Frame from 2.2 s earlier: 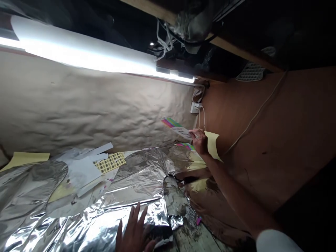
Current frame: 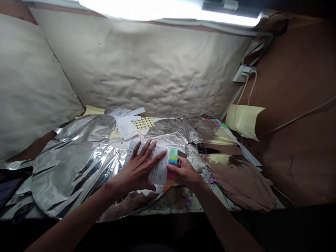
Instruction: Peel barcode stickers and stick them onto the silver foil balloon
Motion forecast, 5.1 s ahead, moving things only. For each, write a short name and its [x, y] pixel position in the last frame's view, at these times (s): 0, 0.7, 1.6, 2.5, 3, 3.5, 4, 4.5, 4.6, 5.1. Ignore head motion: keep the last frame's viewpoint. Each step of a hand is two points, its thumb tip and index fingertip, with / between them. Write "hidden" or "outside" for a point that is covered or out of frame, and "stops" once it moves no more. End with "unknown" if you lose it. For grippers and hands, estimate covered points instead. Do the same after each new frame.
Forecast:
white paper package with rainbow stripe: [155, 165] [140, 167] [148, 167] [159, 157] [155, 164] [155, 184] [156, 184] [151, 175] [151, 175] [148, 180]
small folded silver foil balloon: [177, 187] [182, 207] [172, 165] [175, 143] [171, 141] hidden hidden hidden hidden hidden
left hand: [155, 186]/[167, 152] [133, 188]/[142, 153] [149, 190]/[153, 152] [165, 167]/[147, 137] [155, 161]/[155, 149] [153, 157]/[154, 155] [153, 163]/[148, 148] [151, 157]/[147, 142] [151, 158]/[146, 142] [152, 163]/[149, 144]
right hand: [168, 165]/[163, 159] [200, 216]/[187, 204] [180, 171]/[169, 163] [169, 147]/[168, 143] [170, 146]/[176, 134] [160, 157]/[159, 155] [165, 154]/[164, 149] [161, 164]/[161, 156] [161, 163]/[162, 160] [157, 166]/[153, 169]

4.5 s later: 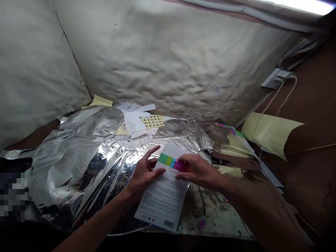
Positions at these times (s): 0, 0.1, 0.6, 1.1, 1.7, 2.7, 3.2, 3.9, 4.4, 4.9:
white paper package with rainbow stripe: [164, 189] [164, 190] [162, 198] [163, 201] [159, 199] [157, 199] [172, 179] [178, 182] [184, 190] [173, 172]
small folded silver foil balloon: hidden hidden hidden hidden hidden hidden [181, 170] [183, 185] hidden hidden
left hand: [167, 168]/[160, 146] [167, 170]/[159, 146] [167, 176]/[162, 150] [169, 175]/[166, 151] [166, 171]/[169, 160] [167, 168]/[161, 149] [172, 198]/[170, 190] [173, 197]/[172, 168] [180, 206]/[181, 176] [174, 186]/[173, 180]
right hand: [176, 177]/[175, 166] [176, 176]/[177, 171] [175, 183]/[168, 183] [177, 184]/[171, 180] [170, 175]/[167, 168] [173, 174]/[170, 164] [193, 191]/[186, 195] [200, 203]/[192, 208] [197, 226]/[187, 214] [190, 186]/[177, 182]

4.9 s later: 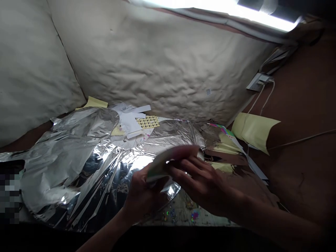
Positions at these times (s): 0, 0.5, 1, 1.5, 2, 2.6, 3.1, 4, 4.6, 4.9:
white paper package with rainbow stripe: [167, 165] [173, 198] [174, 207] [175, 211] [173, 212] [175, 212] [172, 211] [160, 206] [162, 206] [162, 196]
left hand: [168, 178]/[168, 174] [168, 171]/[168, 163] [163, 174]/[161, 170] [160, 173]/[161, 173] [166, 189]/[168, 176] [168, 194]/[169, 177] [166, 193]/[168, 180] [172, 177]/[165, 185] [171, 182]/[169, 183] [166, 170]/[166, 174]
right hand: [182, 176]/[170, 172] [177, 174]/[174, 173] [173, 172]/[174, 170] [172, 171]/[173, 171] [177, 185]/[175, 179] [174, 182]/[176, 182] [174, 183]/[174, 173] [175, 174]/[167, 168] [177, 169]/[172, 165] [184, 158]/[179, 155]

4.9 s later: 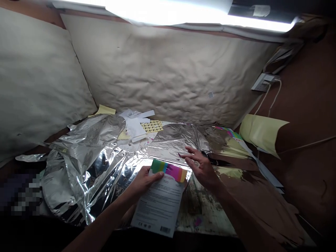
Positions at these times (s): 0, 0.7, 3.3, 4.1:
large silver foil balloon: [100, 172] [100, 172] [125, 163] [132, 143]
left hand: [166, 172]/[166, 176] [164, 176]/[167, 178] [135, 164]/[144, 154] [94, 184]/[73, 172]
right hand: [183, 161]/[179, 158] [170, 172]/[171, 175] [134, 125]/[136, 124] [139, 88]/[140, 89]

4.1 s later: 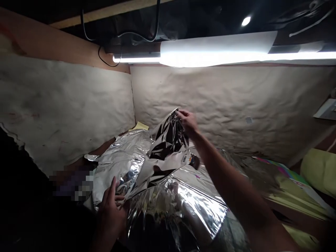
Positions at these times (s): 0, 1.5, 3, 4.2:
large silver foil balloon: [163, 161] [193, 191] [200, 190] [200, 190]
round mirror foil balloon: [294, 220] [294, 220] outside hidden
left hand: [128, 193]/[117, 177] [191, 237]/[208, 219] outside unknown
right hand: [176, 114]/[176, 114] outside outside outside

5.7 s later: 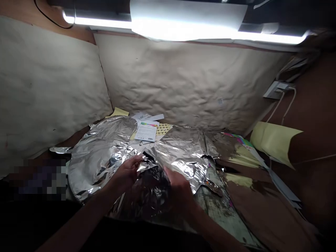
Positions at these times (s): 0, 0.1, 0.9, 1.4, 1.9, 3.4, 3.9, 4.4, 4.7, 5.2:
round mirror foil balloon: [150, 189] [153, 181] [166, 136] [165, 202] [171, 184] [187, 156] stops
black smartphone: [39, 178] [39, 178] [39, 178] [39, 178] [39, 178] [33, 171] [78, 132] [129, 125] [130, 128] [131, 129]
left hand: [143, 158]/[143, 161] [143, 157]/[146, 161] [153, 177]/[146, 152] [138, 199]/[142, 203] [152, 168]/[155, 168] [49, 179]/[27, 171] [99, 146]/[76, 134] [142, 135]/[132, 128] [132, 132]/[142, 133] [134, 139]/[139, 134]
right hand: [164, 182]/[162, 167] [170, 171]/[165, 166] [203, 123]/[184, 115] [188, 234]/[182, 220] [207, 185]/[203, 189] unknown

